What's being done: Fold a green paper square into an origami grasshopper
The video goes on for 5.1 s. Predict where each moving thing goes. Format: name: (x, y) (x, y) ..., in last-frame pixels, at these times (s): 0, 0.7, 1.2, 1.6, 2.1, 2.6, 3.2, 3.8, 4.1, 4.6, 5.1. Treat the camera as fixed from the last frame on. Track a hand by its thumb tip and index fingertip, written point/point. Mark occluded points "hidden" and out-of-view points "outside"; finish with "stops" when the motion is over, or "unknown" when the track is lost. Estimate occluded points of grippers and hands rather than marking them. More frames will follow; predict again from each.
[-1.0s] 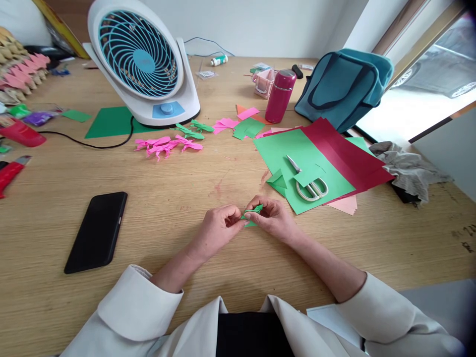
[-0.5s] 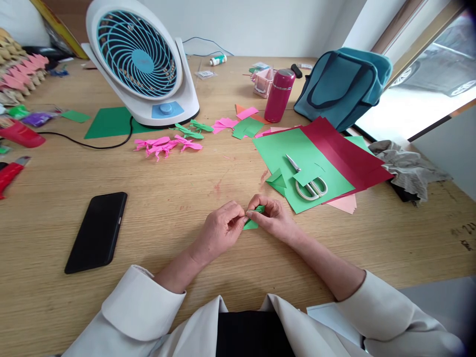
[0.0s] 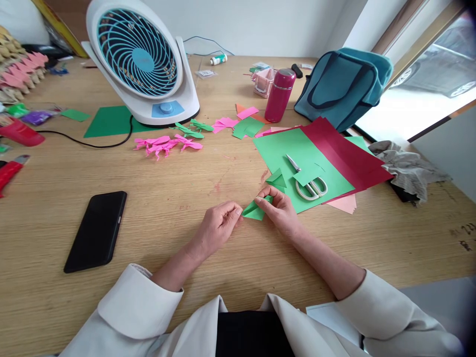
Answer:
folded green origami paper: (254, 210) (251, 212) (240, 207) (240, 216) (239, 217) (241, 213) stops
left hand: (243, 212)/(241, 222) (243, 214)/(243, 211) (233, 208)/(232, 209) (230, 216)/(233, 218) (231, 224)/(238, 224) (233, 221)/(236, 224) (232, 218)/(238, 221) (225, 217)/(237, 219) (222, 230)/(237, 221) (222, 234)/(236, 223) (220, 235)/(236, 223)
right hand: (254, 198)/(260, 202) (251, 201)/(252, 201) (254, 213)/(243, 208) (247, 224)/(239, 218) (244, 226)/(243, 222) (245, 219)/(246, 223) (247, 217)/(244, 218) (245, 215)/(244, 220) (245, 215)/(245, 220) (248, 218)/(246, 224) (246, 228)/(241, 225)

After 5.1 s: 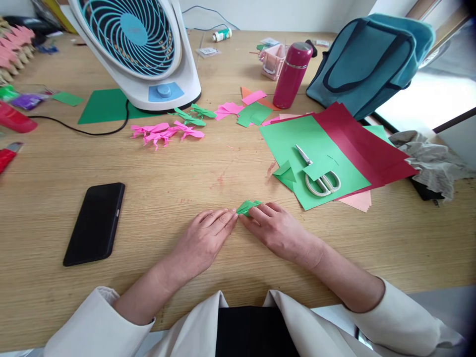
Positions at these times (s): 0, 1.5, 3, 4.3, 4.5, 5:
left hand: (223, 231)/(240, 219) (250, 244)/(249, 208) (259, 210)/(247, 207) (255, 202)/(245, 208) (258, 204)/(248, 209) (250, 201)/(242, 207)
right hand: (251, 225)/(245, 221) (265, 228)/(255, 218) (259, 201)/(260, 206) (244, 223)/(255, 227) (247, 219)/(254, 227) (244, 225)/(253, 225)

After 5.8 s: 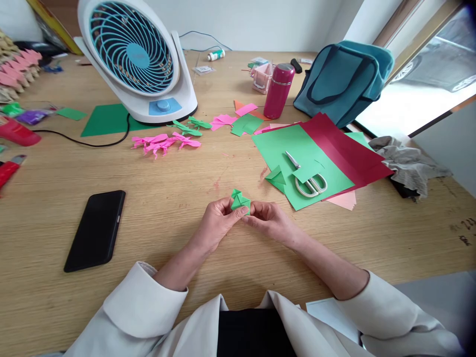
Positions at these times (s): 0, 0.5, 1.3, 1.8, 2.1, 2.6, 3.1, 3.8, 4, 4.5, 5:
folded green origami paper: (240, 202) (239, 202) (238, 202) (239, 201) (238, 202) (238, 202) (237, 209) (239, 211) (240, 212) (239, 217) (244, 217)
left hand: (252, 208)/(239, 215) (251, 206)/(239, 214) (249, 205)/(239, 212) (251, 210)/(245, 217) (252, 211)/(245, 216) (252, 211)/(241, 215) (247, 209)/(233, 215) (245, 208)/(234, 213) (245, 208)/(235, 213) (244, 208)/(234, 215) (240, 204)/(239, 211)
right hand: (241, 220)/(250, 223) (240, 221)/(253, 226) (241, 220)/(251, 226) (239, 221)/(252, 225) (238, 223)/(251, 228) (240, 223)/(251, 227) (240, 227)/(254, 231) (241, 223)/(254, 229) (241, 224)/(252, 230) (241, 224)/(254, 231) (249, 206)/(251, 217)

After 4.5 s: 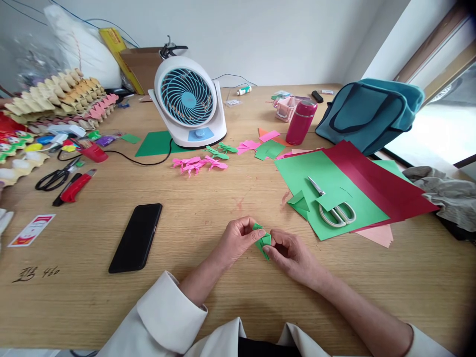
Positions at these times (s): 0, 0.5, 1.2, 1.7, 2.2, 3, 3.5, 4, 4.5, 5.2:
folded green origami paper: (263, 240) (267, 241) (270, 232) (268, 227) (268, 229) (262, 239) (263, 248) stops
left hand: (269, 232)/(257, 237) (264, 227)/(263, 234) (259, 221)/(264, 215) (267, 232)/(262, 230) (264, 234)/(262, 225) (260, 236)/(266, 235) (260, 241)/(263, 245) (259, 245)/(261, 246) (259, 246)/(264, 251) (260, 254)/(266, 251)
right hand: (263, 248)/(276, 257) (274, 231)/(274, 242) (273, 228)/(273, 224) (273, 228)/(275, 223) (273, 228)/(273, 223) (269, 239)/(269, 236) (274, 244)/(268, 246) (274, 244)/(271, 247) (278, 246)/(271, 249) (278, 255)/(270, 258)

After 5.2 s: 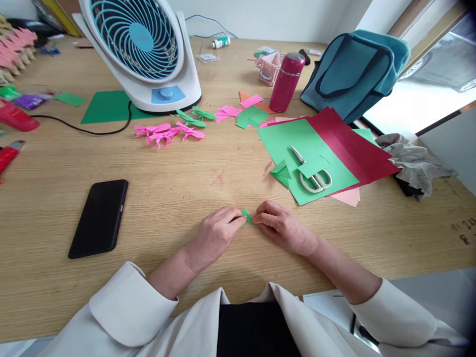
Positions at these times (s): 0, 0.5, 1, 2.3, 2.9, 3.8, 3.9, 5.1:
left hand: (242, 224)/(248, 220) (236, 228)/(249, 220) (233, 231)/(249, 221) (239, 231)/(249, 221) (238, 227)/(247, 220) (242, 215)/(244, 218) (242, 215)/(244, 218) (245, 219)/(247, 222)
right hand: (260, 223)/(252, 226) (264, 227)/(252, 225) (266, 231)/(254, 228) (252, 218)/(246, 220) (250, 221)/(248, 221) (254, 215)/(253, 220) (255, 214)/(254, 220) (257, 220)/(257, 225)

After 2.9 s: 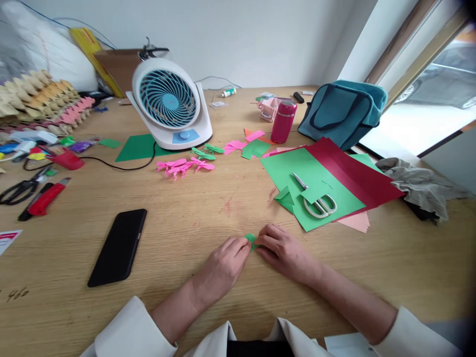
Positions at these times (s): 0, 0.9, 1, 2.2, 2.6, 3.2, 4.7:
folded green origami paper: (251, 241) (255, 245) (255, 245) (257, 247) (259, 247) stops
left hand: (246, 255)/(254, 248) (250, 243)/(252, 245) (250, 242)/(252, 245) (252, 246)/(255, 250) (253, 246)/(255, 250) (255, 246)/(257, 250) (257, 248)/(259, 252)
right hand: (258, 249)/(256, 249) (261, 242)/(261, 247) (262, 242)/(261, 247) (264, 248)/(264, 253) (266, 248)/(267, 254) (276, 256)/(268, 256) (279, 257)/(271, 258)

